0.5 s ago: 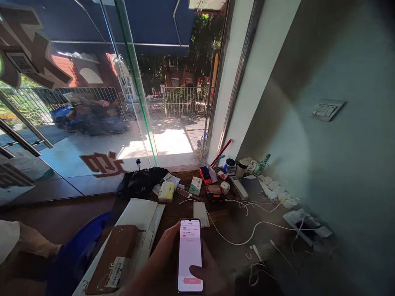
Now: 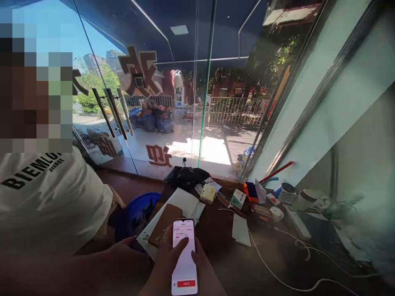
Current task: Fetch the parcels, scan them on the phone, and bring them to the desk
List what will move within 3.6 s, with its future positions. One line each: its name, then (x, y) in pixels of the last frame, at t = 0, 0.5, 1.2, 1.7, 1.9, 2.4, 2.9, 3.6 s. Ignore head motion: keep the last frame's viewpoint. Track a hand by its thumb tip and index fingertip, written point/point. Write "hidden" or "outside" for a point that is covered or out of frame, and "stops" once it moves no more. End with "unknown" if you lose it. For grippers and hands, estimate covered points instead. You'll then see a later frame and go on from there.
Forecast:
smartphone: (184, 257) outside hidden hidden hidden hidden hidden hidden
left hand: (186, 235)/(182, 226) outside unknown
right hand: (191, 251)/(185, 234) outside unknown

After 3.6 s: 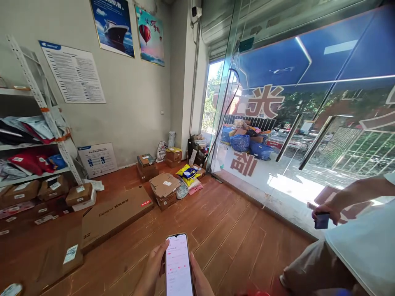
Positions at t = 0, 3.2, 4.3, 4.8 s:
long white bubble mailer: hidden (195, 150) hidden (209, 134)
right hand: (191, 251)/(172, 248) (197, 150)/(198, 150) unknown

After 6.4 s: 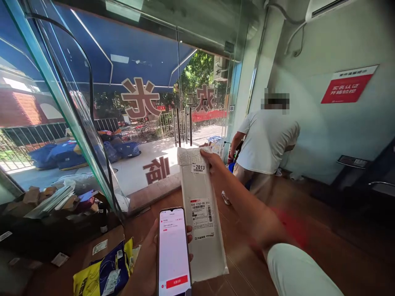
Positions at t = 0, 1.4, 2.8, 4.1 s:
smartphone: (173, 253) outside outside (351, 139)
long white bubble mailer: (202, 214) outside outside (365, 141)
left hand: (166, 218)/(183, 220) outside outside (350, 132)/(351, 137)
right hand: (199, 150)/(201, 152) outside outside (377, 120)/(378, 121)

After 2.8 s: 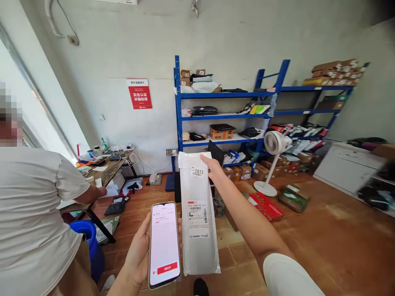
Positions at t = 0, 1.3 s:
smartphone: (164, 244) (141, 156)
long white bubble mailer: (198, 215) (154, 152)
left hand: (158, 215)/(174, 214) (138, 148)/(143, 152)
right hand: (199, 156)/(199, 157) (153, 130)/(155, 130)

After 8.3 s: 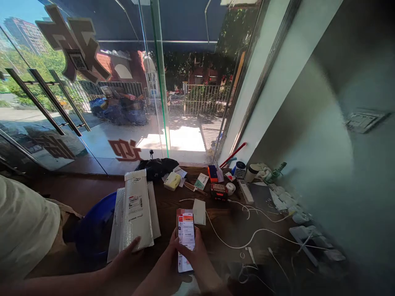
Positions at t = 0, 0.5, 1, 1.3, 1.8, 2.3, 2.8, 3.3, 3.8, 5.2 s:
smartphone: (186, 241) (227, 223) (217, 220) stops
long white bubble mailer: (137, 210) (136, 204) (143, 218) (145, 211) (151, 197) (159, 196) (177, 200) (181, 204) (178, 207) (161, 209)
small brown cardboard box: (139, 200) (139, 200) (139, 200) (139, 200) (139, 200) (139, 200) (142, 198) (136, 213) (137, 214) (158, 220)
right hand: (179, 243)/(187, 228) (219, 228)/(227, 227) (146, 220)/(148, 224) (155, 218)/(160, 220) (162, 201)/(163, 202) (171, 199)/(172, 201) (191, 203)/(195, 208) (194, 203)/(200, 208) (192, 205)/(197, 209) (172, 204)/(176, 204)

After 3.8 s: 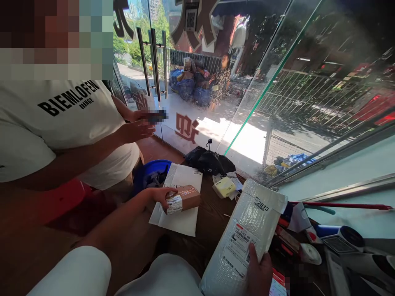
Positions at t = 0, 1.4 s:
long white bubble mailer: (243, 243) (216, 224)
small brown cardboard box: (182, 198) (197, 216)
left hand: (167, 209)/(178, 192) (185, 217)/(181, 208)
right hand: (251, 242)/(252, 247) (220, 216)/(222, 215)

